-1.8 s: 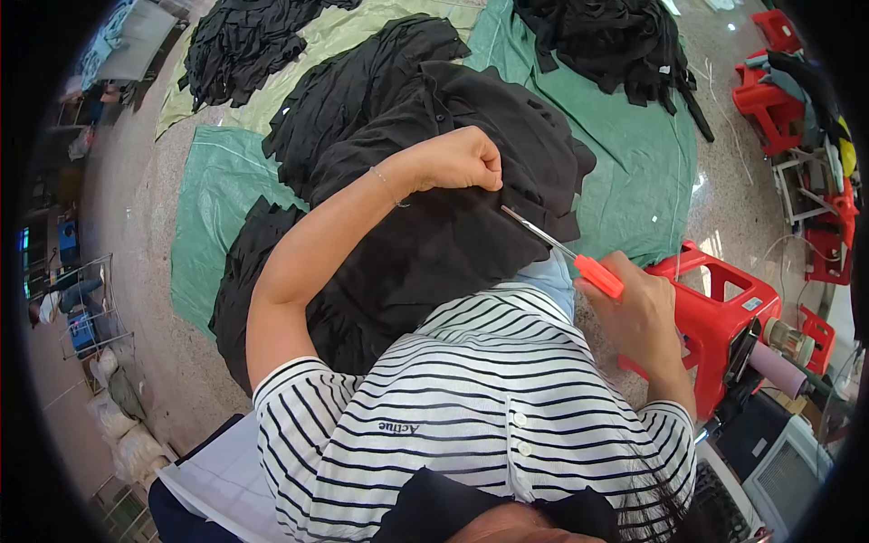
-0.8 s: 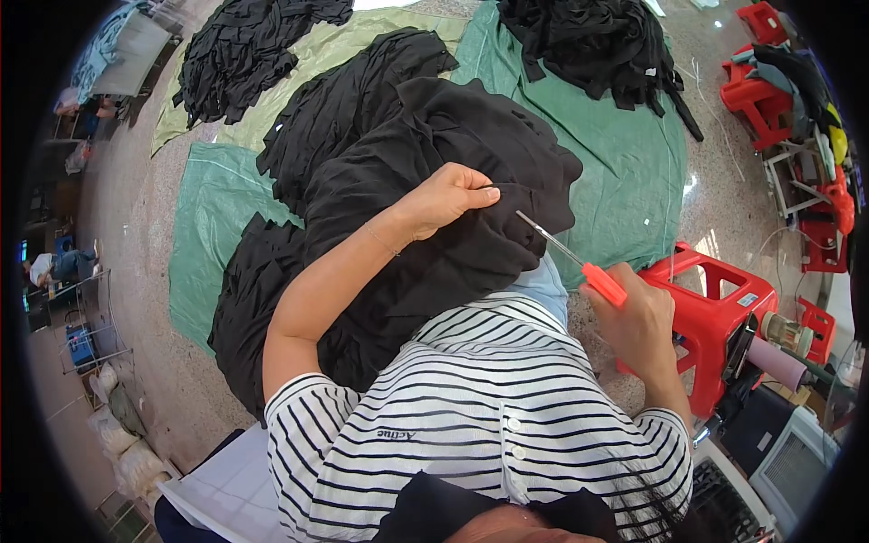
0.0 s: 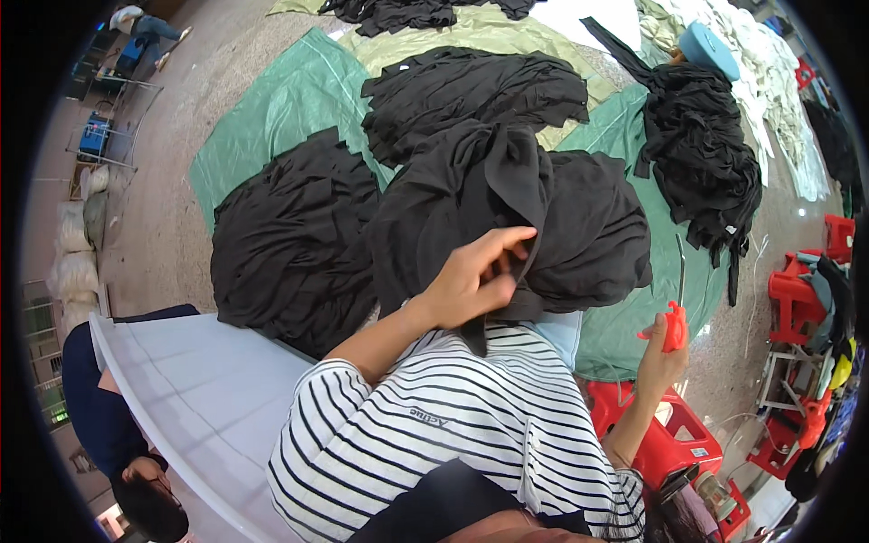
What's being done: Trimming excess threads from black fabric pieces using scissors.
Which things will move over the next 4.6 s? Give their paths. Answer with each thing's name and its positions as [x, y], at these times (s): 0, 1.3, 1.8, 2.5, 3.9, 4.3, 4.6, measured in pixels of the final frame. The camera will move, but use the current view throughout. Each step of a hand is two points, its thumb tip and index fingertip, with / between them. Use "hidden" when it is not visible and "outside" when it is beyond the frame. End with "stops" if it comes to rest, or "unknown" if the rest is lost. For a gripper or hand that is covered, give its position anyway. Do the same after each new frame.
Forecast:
red-handled thread trimmer: [675, 323] [623, 239] [627, 253] [665, 303] [822, 224] [687, 286] [670, 297]
black garment: [462, 217] hidden [328, 227] stops
black garment: [591, 231] [591, 231] [591, 231] [560, 237] [519, 106] [514, 236] [534, 238]
right hand: [659, 314]/[666, 307] [608, 237]/[618, 228] [612, 257]/[623, 253] [653, 292]/[663, 292] [816, 204]/[826, 186] [670, 291]/[682, 279] [659, 297]/[677, 282]

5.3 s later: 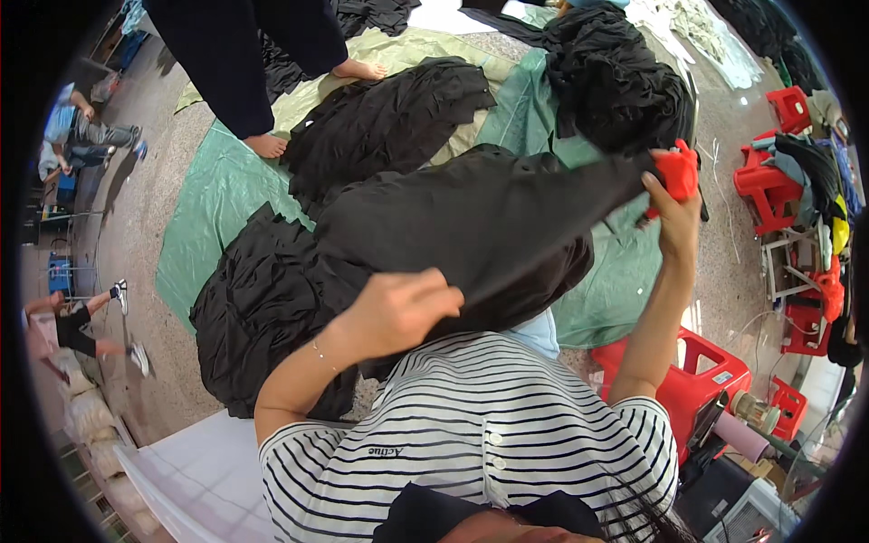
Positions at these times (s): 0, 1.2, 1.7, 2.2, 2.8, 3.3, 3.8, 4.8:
red-handled thread trimmer: [675, 174] [602, 295] [609, 304] [606, 301] [603, 273] [594, 257] [611, 254] [618, 256]
black garment: [468, 231] [476, 259] [474, 242] [474, 242] [492, 258] [495, 253] [498, 248] [527, 251]
left hand: [444, 309]/[450, 304] [528, 203]/[527, 195] [539, 277]/[555, 239] [528, 284]/[550, 247] [519, 185]/[529, 171] [514, 185]/[511, 176] [531, 166]/[532, 149] [554, 192]/[551, 185]
right hand: [644, 173]/[657, 150] [595, 303]/[611, 302] [602, 316]/[623, 321] [601, 310]/[616, 312] [594, 281]/[608, 281] [582, 267]/[601, 272] [599, 260]/[616, 265] [605, 261]/[617, 262]

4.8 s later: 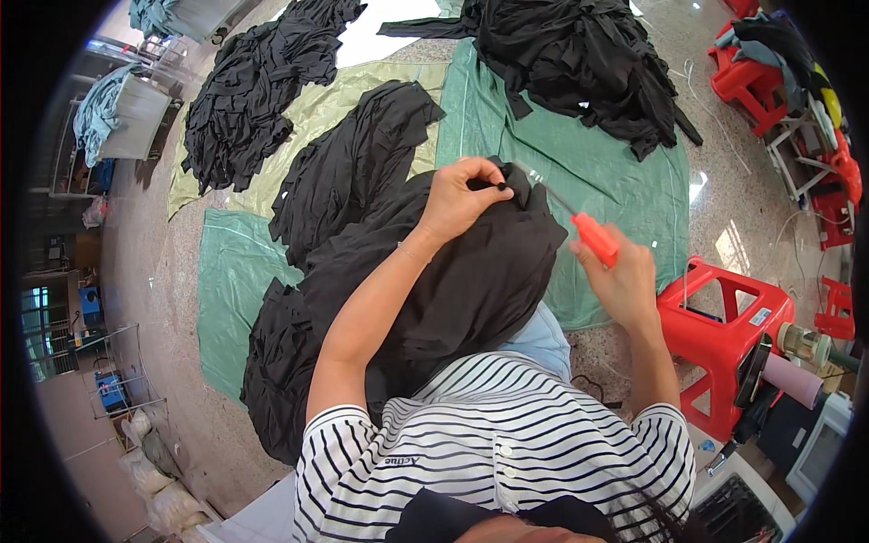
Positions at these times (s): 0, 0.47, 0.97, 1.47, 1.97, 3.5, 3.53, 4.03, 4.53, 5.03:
red-handled thread trimmer: [589, 233] [653, 246] [616, 188] [586, 157] [591, 206] [580, 334] [578, 333] [568, 321] [588, 298] [544, 334]
black garment: [448, 285] [399, 301] [247, 475] [196, 514] [260, 380] stops
black garment: hidden hidden [441, 272] [441, 272] [441, 272] [431, 271] [431, 270] [434, 275] [426, 282] [423, 287]
left hand: [503, 190]/[495, 185] [471, 312]/[499, 237] [265, 450]/[254, 429] [130, 502]/[129, 516] [297, 319]/[282, 312] [507, 252]/[518, 239] [505, 250]/[515, 238] [501, 246]/[498, 235] [462, 260]/[470, 239] [462, 223]/[455, 233]
right hand: [575, 245]/[592, 239] [632, 247]/[642, 232] [594, 198]/[602, 182] [566, 172]/[577, 153] [570, 213]/[585, 200] [563, 338]/[581, 332] [562, 338]/[580, 332] [551, 327]/[570, 327] [570, 300]/[585, 297] [528, 339]/[544, 328]

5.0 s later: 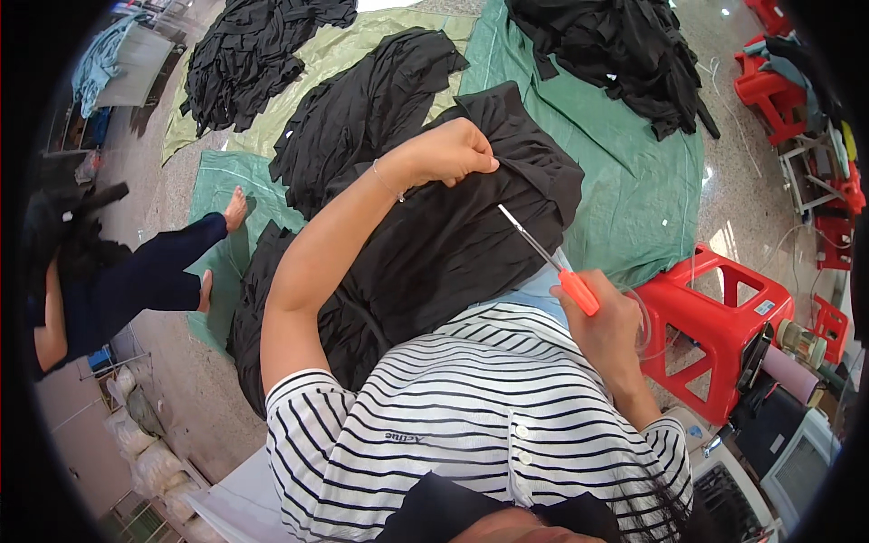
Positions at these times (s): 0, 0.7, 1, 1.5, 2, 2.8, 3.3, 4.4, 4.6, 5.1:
red-handled thread trimmer: [574, 288] [604, 275] [600, 268] [597, 259] [640, 231] [622, 151] [620, 196] [627, 265] [620, 268] [613, 265]
black garment: [441, 231] [457, 225] [459, 216] [454, 220] [413, 191] [227, 420] [284, 316] stops
black garment: hidden hidden hidden hidden [513, 186] [513, 186] [513, 186] [459, 217] stops
left hand: [496, 165]/[486, 175] [531, 145]/[515, 154] [518, 130]/[515, 146] [504, 123]/[502, 141] [361, 121]/[371, 112] [162, 518]/[156, 517] [288, 256]/[284, 248] [544, 186]/[536, 162] [541, 184]/[534, 169] [538, 174]/[532, 168]
right hand: [558, 291]/[575, 282] [586, 277]/[605, 275] [582, 269]/[603, 274] [582, 262]/[601, 264] [624, 229]/[636, 229] [601, 156]/[615, 144] [603, 197]/[618, 195] [611, 272]/[629, 272] [606, 274]/[624, 276] [599, 270]/[618, 273]

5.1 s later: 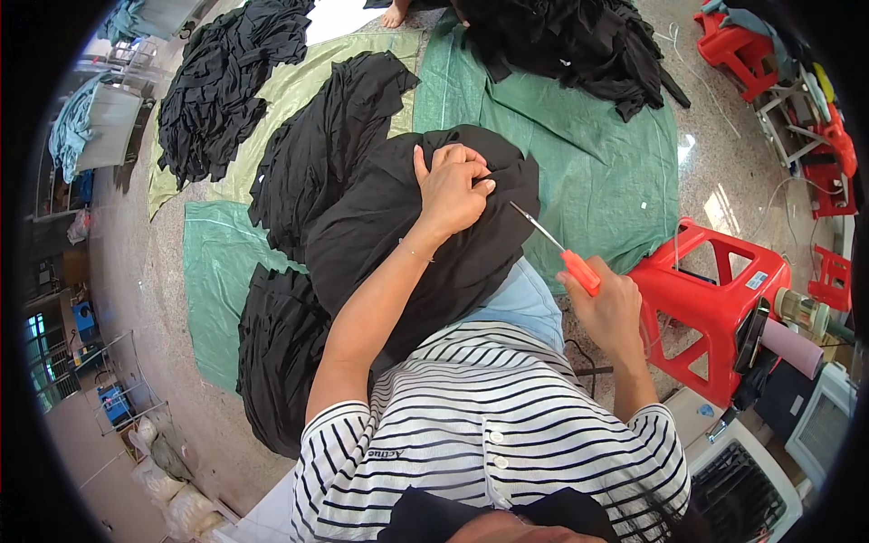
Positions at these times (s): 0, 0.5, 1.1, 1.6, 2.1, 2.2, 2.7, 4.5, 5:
red-handled thread trimmer: [577, 269] [589, 250] [543, 239] [553, 189] [537, 183] [544, 166] [610, 179] [545, 148] [562, 225]
black garment: [421, 244] [386, 256] [387, 252] [400, 239] [394, 239] [389, 241] [338, 279] [298, 386] [260, 361]
left hand: [491, 188]/[485, 183] [470, 199]/[470, 185] [451, 184]/[453, 174] [456, 156]/[453, 147] [459, 159]/[454, 155] [465, 164]/[463, 158] [509, 190]/[503, 148] [219, 371]/[207, 365] [449, 184]/[443, 173]
right hand: [562, 277]/[583, 276] [570, 254]/[587, 251] [532, 250]/[556, 246] [540, 202]/[567, 200] [526, 198]/[553, 195] [532, 178]/[559, 178] [595, 185]/[602, 185] [524, 156]/[543, 148] [544, 235]/[564, 228]

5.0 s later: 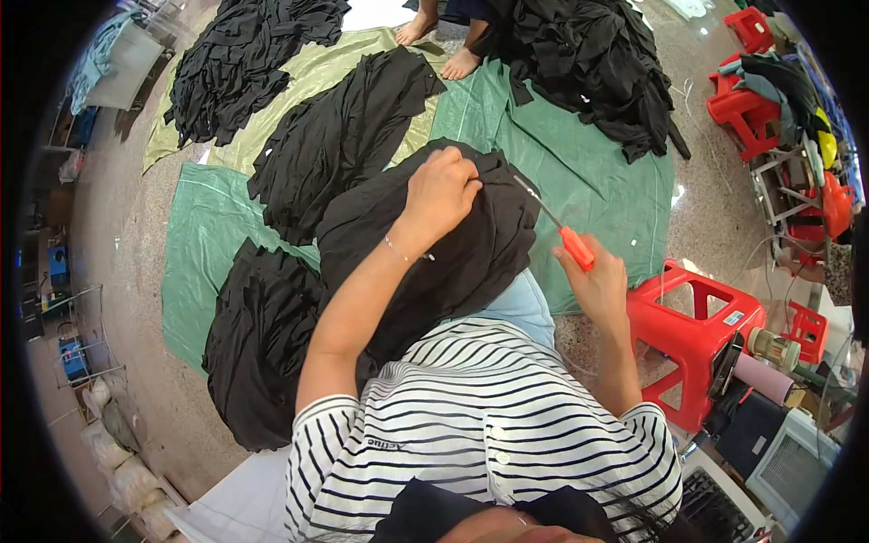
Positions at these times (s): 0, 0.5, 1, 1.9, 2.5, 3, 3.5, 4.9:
red-handled thread trimmer: [573, 243] [552, 259] [568, 258] [605, 249] [585, 275] [575, 279] hidden [631, 252]
black garment: [428, 251] [433, 253] [427, 251] [423, 237] [418, 235] [420, 237] [420, 249] [443, 226]
left hand: [475, 188]/[471, 177] [483, 172]/[471, 173] [494, 174]/[485, 177] [529, 226]/[529, 220] [500, 227]/[505, 218] [495, 216]/[497, 211] [505, 211]/[513, 205] [535, 261]/[562, 252]
right hand: [557, 250]/[573, 247] [535, 268]/[558, 268] [554, 263]/[571, 263] [581, 248]/[596, 251] [573, 280]/[589, 282] [559, 288]/[578, 290] unknown

